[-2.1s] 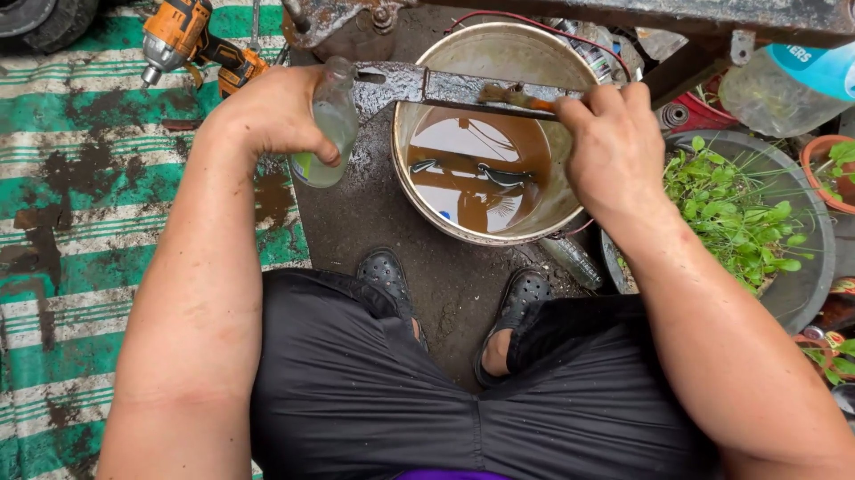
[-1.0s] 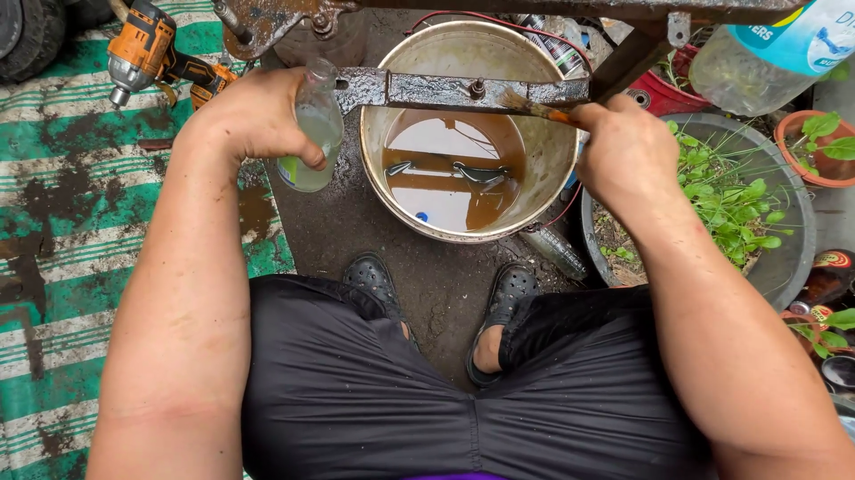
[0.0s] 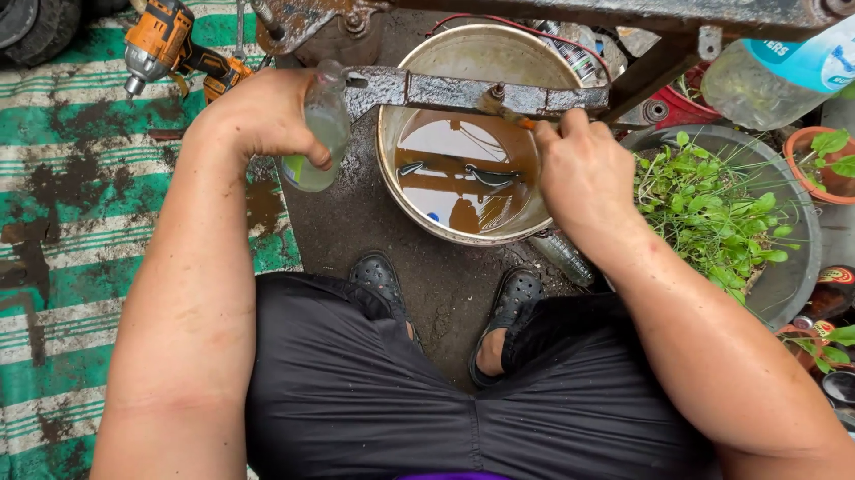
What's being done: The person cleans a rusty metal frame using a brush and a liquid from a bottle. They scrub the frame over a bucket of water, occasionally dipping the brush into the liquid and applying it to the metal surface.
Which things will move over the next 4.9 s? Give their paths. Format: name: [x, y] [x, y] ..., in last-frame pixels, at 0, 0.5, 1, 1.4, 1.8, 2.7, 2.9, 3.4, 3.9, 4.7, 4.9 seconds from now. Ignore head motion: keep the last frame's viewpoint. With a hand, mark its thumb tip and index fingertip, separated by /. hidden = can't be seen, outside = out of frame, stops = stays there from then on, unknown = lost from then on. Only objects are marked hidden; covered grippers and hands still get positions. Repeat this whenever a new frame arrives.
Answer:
orange-handled paintbrush: [529, 124] [559, 105] [580, 114] [573, 121] [567, 131] [545, 141] [541, 151] [559, 160] [549, 138] [568, 125] [572, 125]
right hand: [557, 148]/[545, 125] [590, 138]/[570, 109] [610, 141]/[593, 119] [619, 152]/[583, 120] [570, 154]/[574, 139] [564, 189]/[551, 159] [550, 193]/[542, 182] [559, 211]/[568, 190] [553, 184]/[563, 165] [588, 146]/[572, 124] [589, 145]/[579, 126]

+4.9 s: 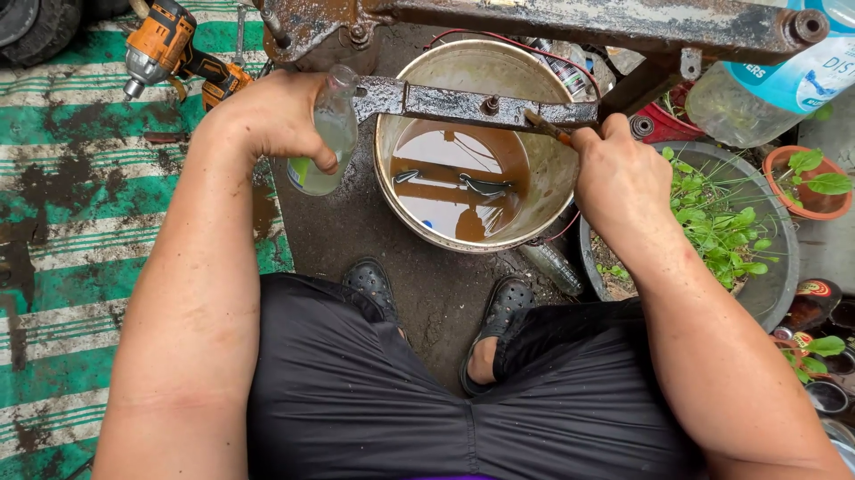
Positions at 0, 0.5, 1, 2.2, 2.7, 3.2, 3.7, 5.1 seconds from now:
small clear plastic bottle: [327, 132] [328, 133] [332, 137] [387, 153] [380, 154] [382, 155] [385, 158] [376, 161]
orange-handled paintbrush: [565, 137] [557, 136] [568, 138] [665, 12] outside outside outside outside
left hand: [328, 172]/[335, 108] [329, 172]/[338, 104] [335, 175]/[342, 113] [386, 194]/[391, 136] [378, 195]/[393, 132] [379, 195]/[395, 134] [382, 198]/[397, 138] [368, 197]/[378, 149]
right hand: [581, 156]/[572, 139] [583, 155]/[565, 136] [587, 167]/[575, 148] [709, 8]/outside outside outside outside outside

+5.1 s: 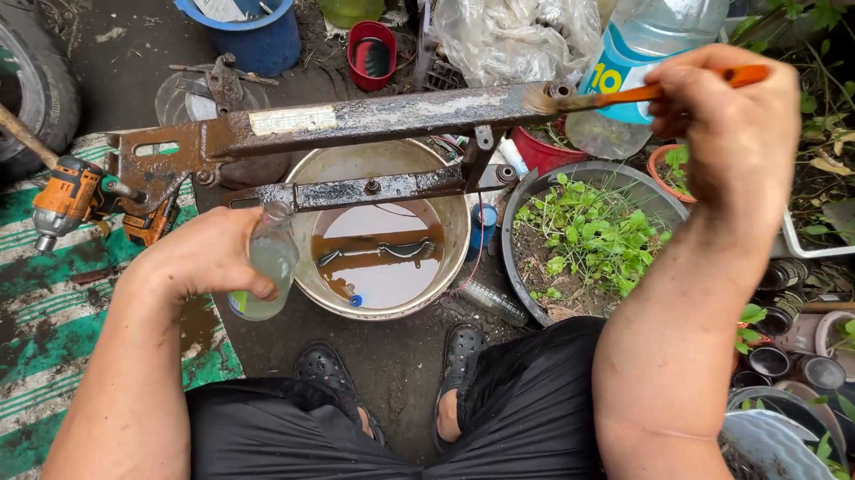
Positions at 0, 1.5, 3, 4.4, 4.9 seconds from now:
small clear plastic bottle: [269, 261] [268, 261] [275, 256] [63, 431] outside
orange-handled paintbrush: [644, 93] [607, 129] [637, 114] hidden hidden
left hand: [265, 297]/[271, 250] [265, 294]/[273, 247] [275, 290]/[283, 244] [116, 444]/[44, 406] outside
right hand: [669, 73]/[651, 72] [630, 147]/[608, 120] [674, 105]/[666, 90] unknown

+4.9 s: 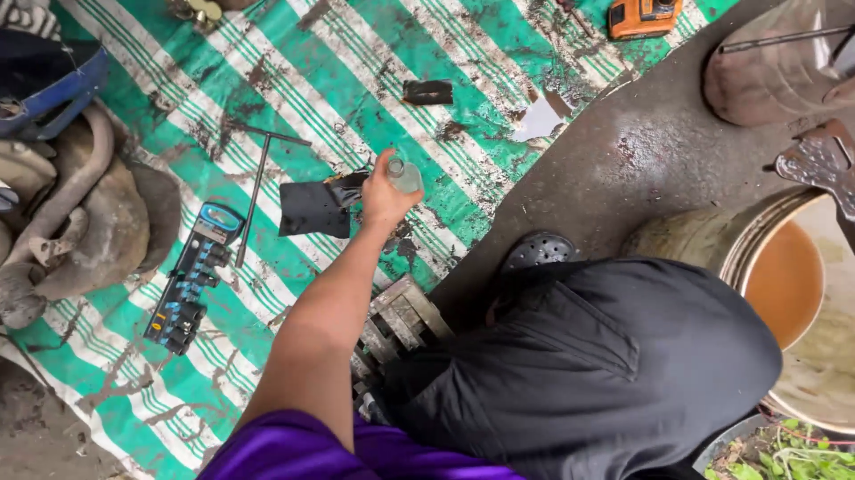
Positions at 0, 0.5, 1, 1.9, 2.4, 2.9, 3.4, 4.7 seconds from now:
small clear plastic bottle: [403, 175] [412, 181] [409, 192] [345, 90] [356, 92] stops
orange-handled paintbrush: hidden [665, 184] [528, 169] [523, 128] [491, 112] [462, 104] [369, 75] [341, 83]
left hand: [421, 193]/[395, 153] [430, 202]/[384, 156] [434, 211]/[392, 206] [366, 98]/[333, 85] [383, 101]/[326, 86] [467, 116]/[480, 124] [372, 91]/[379, 92] [341, 85]/[340, 91]

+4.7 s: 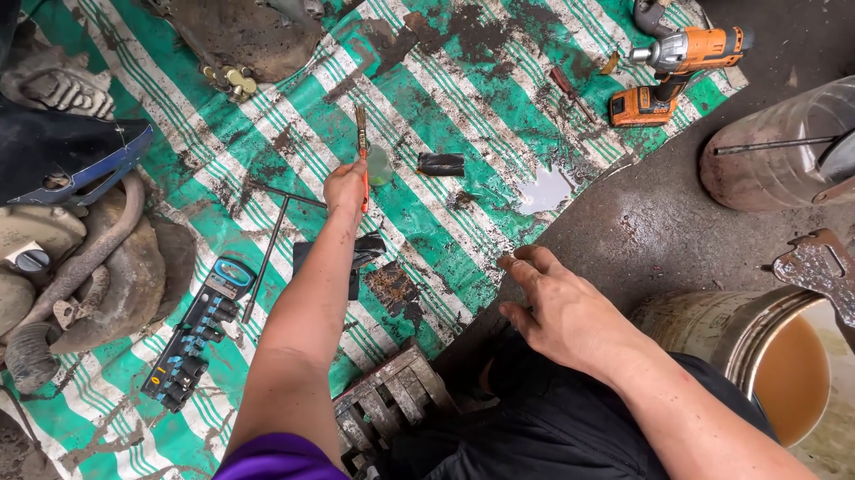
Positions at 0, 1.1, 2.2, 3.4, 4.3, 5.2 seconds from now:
orange-handled paintbrush: [363, 157] [382, 170] stops
left hand: [363, 160]/[362, 164] [764, 313]/[787, 276] [807, 448]/[797, 412] [812, 462]/[803, 420] stops
right hand: [510, 308]/[502, 264] outside/[818, 453] outside outside outside outside

